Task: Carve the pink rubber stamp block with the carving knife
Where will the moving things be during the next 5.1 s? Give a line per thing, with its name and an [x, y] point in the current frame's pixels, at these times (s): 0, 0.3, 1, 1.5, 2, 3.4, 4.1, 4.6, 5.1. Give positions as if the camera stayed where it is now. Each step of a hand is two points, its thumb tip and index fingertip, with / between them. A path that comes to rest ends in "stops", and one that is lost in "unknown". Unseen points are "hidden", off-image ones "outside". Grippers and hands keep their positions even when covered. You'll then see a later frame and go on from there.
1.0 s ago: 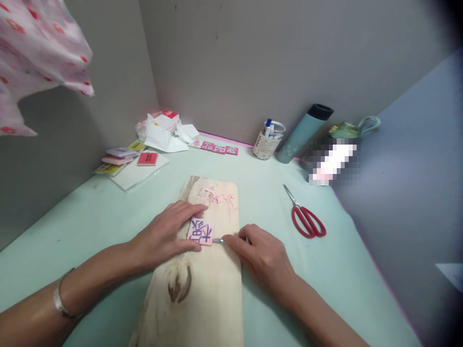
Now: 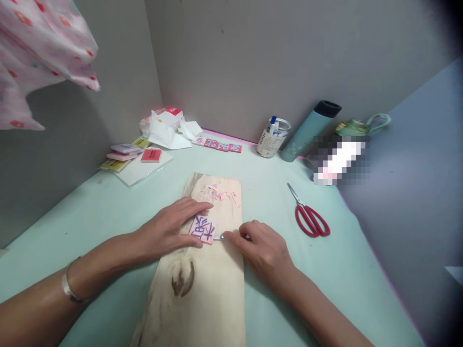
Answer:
pink rubber stamp block with purple character: [203, 229] [203, 230] [200, 233] [201, 235] [208, 231] [219, 232] [233, 212] [226, 218] [222, 220]
silver carving knife: [222, 237] [221, 238] [216, 242] [216, 242] [264, 215] [238, 236] [251, 223] [245, 224] [240, 217]
left hand: [204, 239]/[211, 208] [204, 241]/[213, 210] [207, 261]/[215, 224] [205, 238]/[204, 241] [203, 230]/[204, 241] [198, 234]/[205, 241] [192, 227]/[197, 238] [198, 220]/[200, 217] [200, 219]/[206, 225]
right hand: [242, 234]/[228, 236] [239, 234]/[226, 236] [234, 244]/[221, 239] [234, 243]/[220, 239] [258, 220]/[250, 215] [223, 235]/[220, 224] [237, 213]/[235, 201] [229, 219]/[228, 204] [225, 221]/[225, 208]

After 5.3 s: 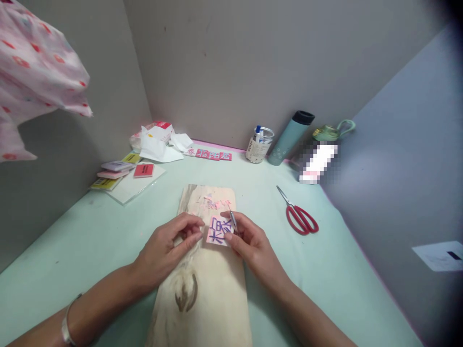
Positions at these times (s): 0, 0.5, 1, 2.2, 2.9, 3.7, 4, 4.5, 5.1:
pink rubber stamp block with purple character: [219, 231] [214, 238] [212, 241] [205, 244] [208, 248] stops
silver carving knife: [235, 226] [250, 236] [265, 260] [243, 255] [266, 270] [260, 288] [259, 288] [257, 286] [254, 297]
left hand: [199, 231]/[205, 228] [202, 248]/[210, 215] [208, 255]/[210, 224] [212, 258]/[207, 231] [213, 263]/[213, 232] stops
right hand: [221, 232]/[219, 218] [243, 226]/[236, 207] [245, 249]/[236, 246] [245, 258]/[230, 250] [239, 268]/[229, 267] [228, 266]/[227, 275] [229, 266]/[227, 276] [228, 265]/[227, 275] [229, 269]/[228, 281]

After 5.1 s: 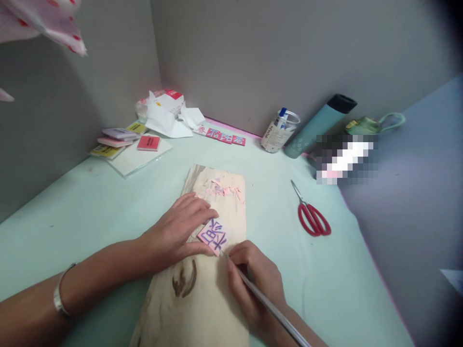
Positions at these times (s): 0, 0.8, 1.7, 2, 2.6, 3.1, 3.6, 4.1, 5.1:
silver carving knife: [262, 298] [253, 299] [247, 297] [246, 297] [245, 294] [257, 290] [256, 301] [270, 292] [275, 283]
left hand: [218, 255]/[218, 221] [218, 257]/[218, 220] [218, 256]/[220, 222] [218, 256]/[221, 222] [219, 253]/[218, 223] [216, 261]/[217, 224] [217, 254]/[216, 222] [218, 255]/[215, 223] [200, 239]/[214, 218]
right hand: [234, 262]/[233, 275] [237, 272]/[232, 284] [236, 270]/[231, 287] [236, 272]/[230, 287] [238, 276]/[230, 289] [244, 256]/[240, 265] [238, 262]/[235, 276] [246, 254]/[246, 265] [242, 253]/[240, 262]

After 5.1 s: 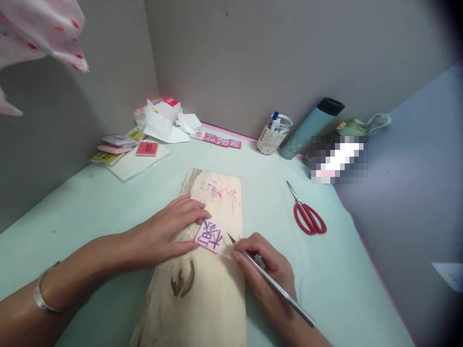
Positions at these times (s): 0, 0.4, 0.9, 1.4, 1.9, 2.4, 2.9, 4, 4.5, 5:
pink rubber stamp block with purple character: [210, 236] [212, 231] [210, 232] [200, 229] [200, 235] stops
silver carving knife: [269, 280] [256, 264] [252, 261] [244, 250] [239, 258] [234, 263] [226, 256] [224, 249] [227, 248] [246, 244]
left hand: [198, 240]/[210, 220] [208, 247]/[200, 224] [203, 245]/[215, 211] [204, 252]/[207, 210] [205, 262]/[207, 222] [203, 260]/[207, 224] [204, 254]/[206, 227] stops
right hand: [237, 252]/[236, 261] [245, 249]/[236, 233] [248, 245]/[241, 235] [241, 248]/[235, 236] [237, 258]/[222, 245] [236, 265]/[220, 253] [238, 264]/[224, 247] [236, 260]/[224, 244] [240, 258]/[228, 240] [251, 248]/[238, 237]

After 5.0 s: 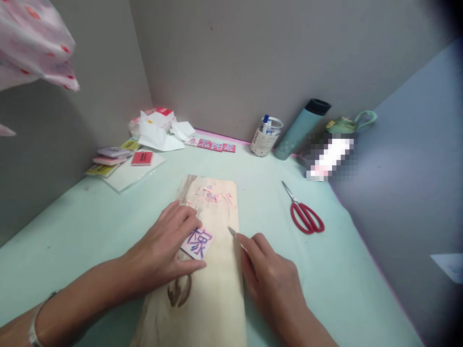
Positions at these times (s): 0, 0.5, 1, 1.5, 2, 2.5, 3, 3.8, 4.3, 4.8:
silver carving knife: [243, 248] [233, 267] [229, 265] [223, 257] [230, 247] [233, 264] [231, 263] [228, 258] [241, 254] [234, 263]
right hand: [247, 252]/[235, 241] [234, 268]/[218, 255] [233, 267]/[219, 253] [237, 265]/[221, 252] [242, 256]/[229, 242] [235, 265]/[220, 253] [236, 264]/[222, 254] [236, 264]/[223, 248] [246, 254]/[231, 242] [237, 263]/[221, 253]

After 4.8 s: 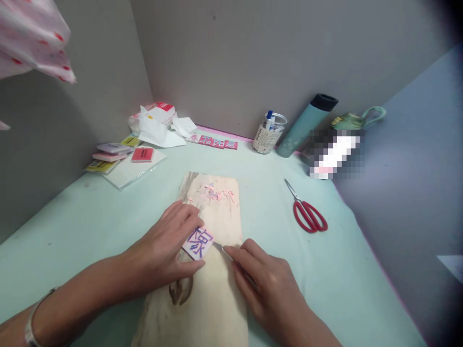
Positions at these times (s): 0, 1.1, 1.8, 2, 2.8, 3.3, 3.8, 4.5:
silver carving knife: [236, 262] [256, 270] [259, 267] [242, 258] [251, 287] [268, 275] [253, 287] [253, 285]
left hand: [196, 253]/[204, 234] [195, 251]/[213, 227] [197, 244]/[212, 225] [200, 244]/[210, 223] [207, 260]/[204, 224] [205, 267]/[206, 222] [203, 265]/[207, 222] [207, 269]/[207, 224]
right hand: [238, 262]/[222, 251] [240, 247]/[229, 244] [243, 245]/[235, 242] [241, 259]/[226, 242] [239, 259]/[229, 253] [241, 252]/[234, 251] [233, 263]/[232, 272] [232, 261]/[228, 269]

